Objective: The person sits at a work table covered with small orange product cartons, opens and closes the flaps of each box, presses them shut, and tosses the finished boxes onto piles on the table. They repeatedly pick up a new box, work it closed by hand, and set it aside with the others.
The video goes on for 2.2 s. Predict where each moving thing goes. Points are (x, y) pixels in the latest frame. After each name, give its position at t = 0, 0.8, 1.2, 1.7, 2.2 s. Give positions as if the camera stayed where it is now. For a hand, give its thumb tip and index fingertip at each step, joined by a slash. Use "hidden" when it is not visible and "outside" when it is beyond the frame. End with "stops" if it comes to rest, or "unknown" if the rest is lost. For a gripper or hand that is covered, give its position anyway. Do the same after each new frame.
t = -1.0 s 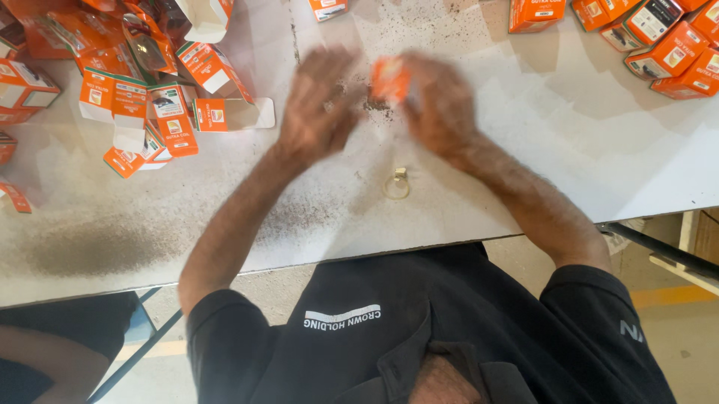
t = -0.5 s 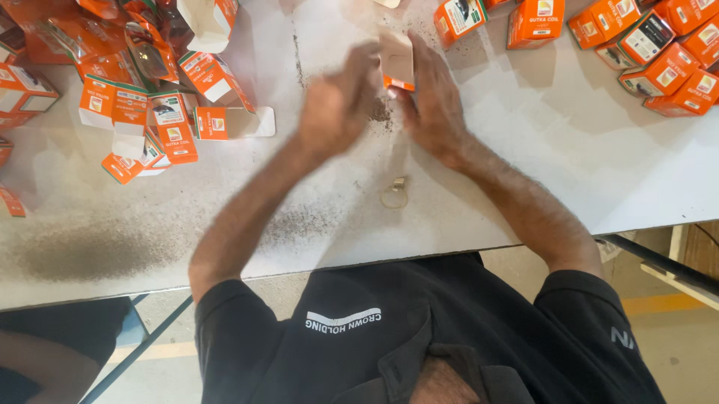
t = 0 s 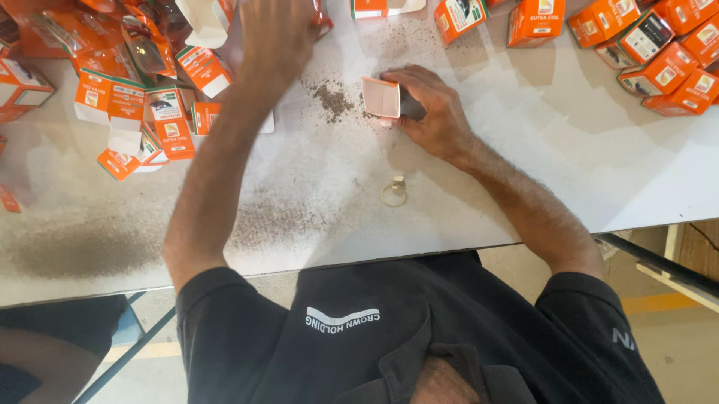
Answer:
small orange product carton: (388, 101) (385, 123) (363, 120) (365, 120) (373, 119)
orange plastic product packet: (316, 20) (373, 125) hidden hidden hidden
left hand: (326, 20)/(307, 6) (363, 115)/(355, 100) (359, 110)/(364, 97) (361, 114)/(362, 97) (371, 138)/(357, 128)
right hand: (384, 125)/(387, 78) (366, 146)/(367, 95) (373, 137)/(369, 111) (372, 136)/(377, 115) (370, 136)/(389, 110)

